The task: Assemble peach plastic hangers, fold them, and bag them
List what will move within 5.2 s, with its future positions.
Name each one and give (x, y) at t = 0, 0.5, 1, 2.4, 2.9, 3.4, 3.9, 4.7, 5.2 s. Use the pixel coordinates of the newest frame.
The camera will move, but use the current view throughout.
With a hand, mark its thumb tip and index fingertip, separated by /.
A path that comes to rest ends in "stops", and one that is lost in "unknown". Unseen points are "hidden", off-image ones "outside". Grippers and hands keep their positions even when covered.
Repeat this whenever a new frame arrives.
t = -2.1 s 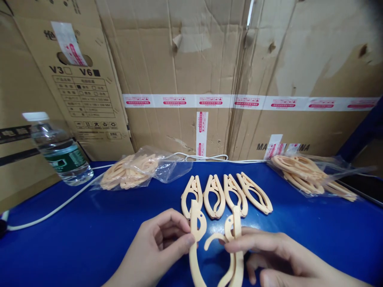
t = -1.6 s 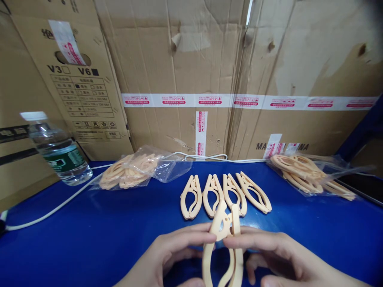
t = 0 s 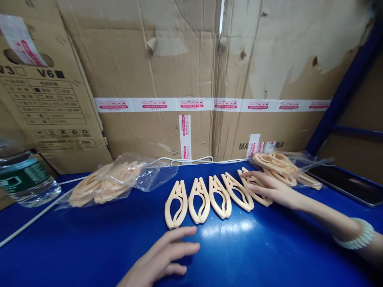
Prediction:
peach folding hanger: (256, 188) (258, 190) (253, 186) (240, 176) stops
peach folding hanger: (176, 204) (176, 204) (175, 196) (174, 182) stops
peach folding hanger: (199, 200) (199, 200) (196, 193) (192, 179) stops
peach folding hanger: (220, 197) (220, 197) (216, 192) (209, 178) stops
peach folding hanger: (238, 192) (239, 193) (233, 188) (225, 176) stops
clear plastic bag: (151, 174) (151, 174) (151, 174) (155, 185) (219, 234) (211, 235) (205, 244) (206, 247) (212, 243)
right hand: (245, 185)/(240, 177) (243, 223)/(230, 185) (227, 233)/(215, 193) (242, 174)/(233, 170) (231, 204)/(223, 194) (228, 225)/(210, 213) (219, 232)/(216, 233) (221, 250)/(224, 256) (226, 242)/(229, 245)

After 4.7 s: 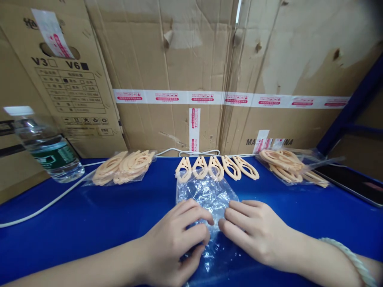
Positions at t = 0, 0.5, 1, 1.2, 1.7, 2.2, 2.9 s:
peach folding hanger: (246, 167) (246, 167) (246, 167) (253, 167) (279, 199) hidden (237, 212)
clear plastic bag: (212, 223) (218, 221) (225, 222) (227, 225) (230, 228) (231, 229) (214, 224)
left hand: (199, 244)/(208, 250) (195, 226)/(208, 237) (200, 226)/(214, 230) (200, 227)/(215, 232) (203, 230)/(216, 234) (204, 234)/(218, 235) (206, 237)/(220, 236)
right hand: (226, 226)/(228, 232) (231, 219)/(233, 224) (253, 164)/(238, 161) (254, 164)/(240, 163) (308, 193)/(279, 187) unknown

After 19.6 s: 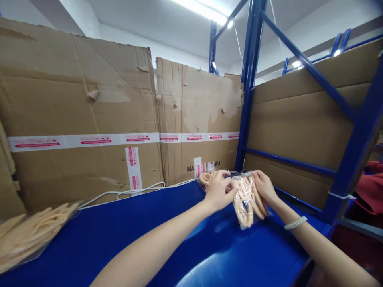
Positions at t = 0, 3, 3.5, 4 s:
clear plastic bag: (247, 199) (204, 183) stops
right hand: (247, 170)/(247, 169) (94, 252)/(79, 255) (80, 257)/(64, 259) (57, 217)/(61, 217)

